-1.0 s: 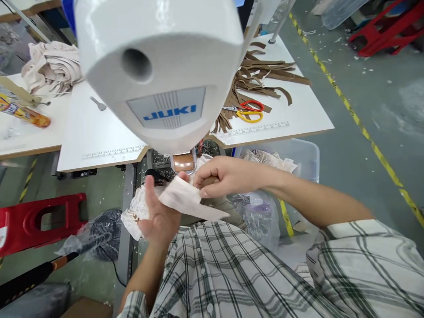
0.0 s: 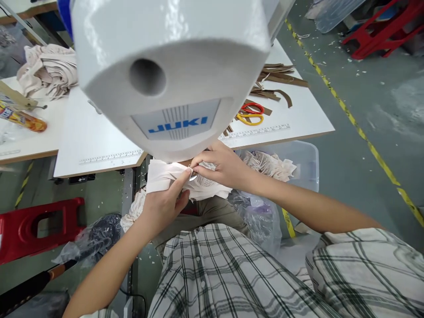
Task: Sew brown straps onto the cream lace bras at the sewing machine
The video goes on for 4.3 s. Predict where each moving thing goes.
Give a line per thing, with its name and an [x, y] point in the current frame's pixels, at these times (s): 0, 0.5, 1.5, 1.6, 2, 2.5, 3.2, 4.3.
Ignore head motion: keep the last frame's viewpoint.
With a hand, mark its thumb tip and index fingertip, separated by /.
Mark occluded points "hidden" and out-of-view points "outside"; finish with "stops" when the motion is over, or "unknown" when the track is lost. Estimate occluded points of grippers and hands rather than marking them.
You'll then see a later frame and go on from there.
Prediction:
cream lace bra with brown straps: [185, 181] [186, 180] [190, 178] [192, 178] [193, 180] [191, 177] [194, 180] [200, 189]
left hand: [185, 191]/[189, 170] [183, 192]/[188, 172] [198, 186]/[186, 166] [198, 186]/[186, 167] [198, 185]/[186, 165] [197, 185]/[183, 166] [202, 192]/[174, 163] [195, 196]/[198, 203]

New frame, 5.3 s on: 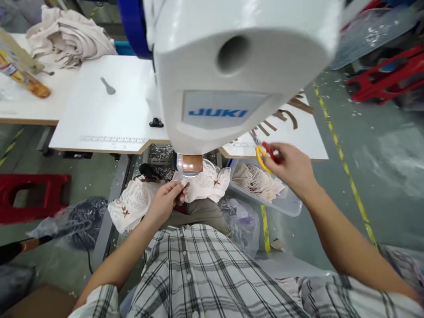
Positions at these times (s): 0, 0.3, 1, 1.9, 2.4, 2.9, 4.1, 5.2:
cream lace bra with brown straps: [202, 185] [199, 186] [193, 187] [195, 188] [198, 188] [193, 188] [193, 174] [191, 172]
red and yellow scissors: [264, 152] [216, 208] [206, 210] [243, 143] [254, 129] stops
left hand: [184, 183]/[184, 191] [186, 185]/[185, 195] [181, 187]/[180, 195] [180, 186]/[179, 196] [195, 202]/[192, 187] [183, 230]/[189, 181] [194, 184]/[188, 161] [193, 185]/[188, 163]
right hand: [262, 157]/[262, 150] [218, 215]/[215, 201] [207, 217]/[204, 200] [241, 158]/[244, 144] [213, 173]/[215, 179] [203, 171]/[204, 175] unknown

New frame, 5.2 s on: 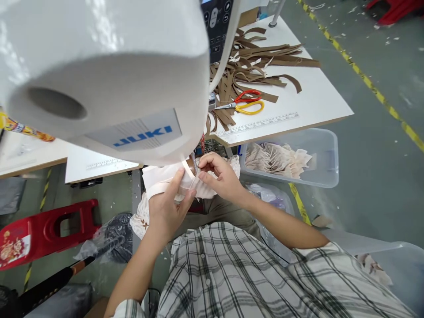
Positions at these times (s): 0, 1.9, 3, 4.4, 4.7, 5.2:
cream lace bra with brown straps: [185, 179] [221, 203] [151, 219] [145, 218] stops
cream lace bra with brown straps: hidden hidden [198, 191] [225, 205] [223, 201] [209, 209]
right hand: [198, 174]/[200, 169] [269, 200]/[261, 195] [199, 192]/[204, 177] [327, 131]/[316, 139] [311, 128]/[299, 135] [210, 203]/[218, 211]

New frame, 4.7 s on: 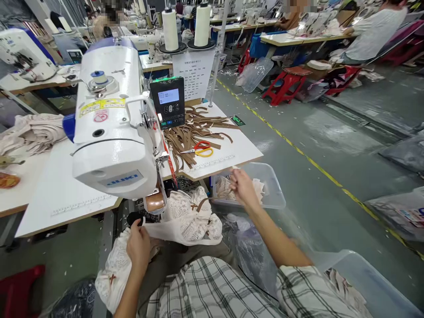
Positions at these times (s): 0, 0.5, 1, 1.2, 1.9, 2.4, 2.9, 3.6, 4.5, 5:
cream lace bra with brown straps: [192, 228] [178, 235] [180, 235] [175, 239] [177, 242] [173, 239] [175, 233] [176, 233] [170, 220] [168, 218]
left hand: [144, 225]/[142, 218] [175, 229]/[176, 226] [169, 230]/[174, 226] [167, 235]/[170, 234] [169, 233]/[169, 235] [164, 228]/[167, 231] [166, 228]/[169, 225] [168, 223]/[170, 221] [148, 217]/[156, 205] [146, 213]/[156, 206]
right hand: [234, 168]/[231, 172] [180, 229]/[187, 236] [178, 223]/[180, 223] [175, 245]/[174, 247] [169, 239]/[171, 244] [168, 233]/[164, 236] [171, 216]/[174, 222] [173, 224]/[172, 226] [159, 202]/[159, 202] [166, 207]/[162, 193]

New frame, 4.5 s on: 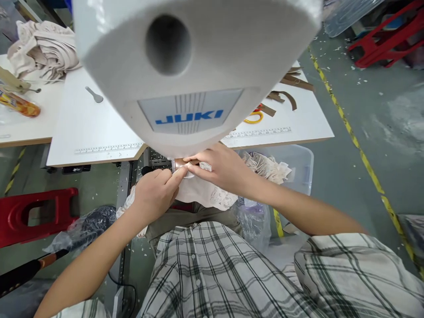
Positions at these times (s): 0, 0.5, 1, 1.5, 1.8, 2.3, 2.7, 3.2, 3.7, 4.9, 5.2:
cream lace bra with brown straps: [202, 190] [198, 187] [205, 180] [207, 179] [209, 178] [210, 179] [209, 179] [203, 237] [186, 209] [208, 207] [212, 210]
red and yellow scissors: [253, 116] [253, 116] [253, 116] [253, 116] [253, 116] [253, 116] [253, 116] [253, 116] [253, 116] [253, 116] [244, 107]
left hand: [174, 180]/[185, 170] [172, 176]/[184, 170] [182, 176]/[185, 164] [183, 173]/[187, 165] [183, 173]/[187, 164] [180, 175]/[185, 162] [169, 172]/[164, 164] [177, 206]/[177, 209] [164, 192]/[157, 192] [182, 188]/[180, 197] [188, 191]/[183, 201]
right hand: [191, 167]/[191, 167] [198, 174]/[195, 156] [197, 158]/[187, 154] [198, 155]/[189, 154] [199, 154]/[189, 152] [197, 155]/[188, 147] [199, 157]/[197, 140] [186, 245]/[180, 227] [176, 186]/[176, 187] [213, 164]/[205, 160] [251, 110]/[245, 100]

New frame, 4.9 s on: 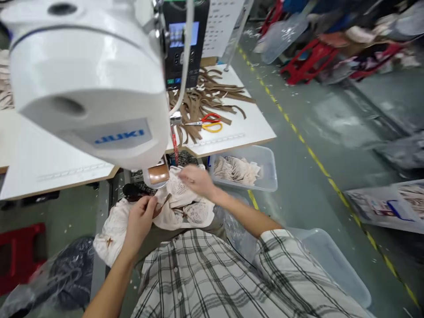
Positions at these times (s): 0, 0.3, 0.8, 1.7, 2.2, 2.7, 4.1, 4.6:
cream lace bra with brown straps: [184, 212] [188, 214] [192, 216] [171, 217] [168, 217] [168, 215] [182, 199] [176, 184]
red and yellow scissors: [207, 123] [207, 119] [223, 118] [184, 213] [187, 215] [179, 213] [208, 125] [208, 125]
left hand: [158, 197]/[158, 207] [163, 199]/[161, 210] [161, 201]/[160, 206] [157, 199]/[162, 204] [152, 198]/[153, 209] [152, 198]/[154, 209] [163, 190]/[166, 188] [157, 183]/[159, 174]
right hand: [185, 170]/[178, 168] [212, 122]/[207, 114] [227, 124]/[223, 111] [188, 219]/[184, 205] [190, 220]/[183, 205] [181, 217]/[174, 204] [171, 175]/[175, 175] [162, 156]/[163, 155]

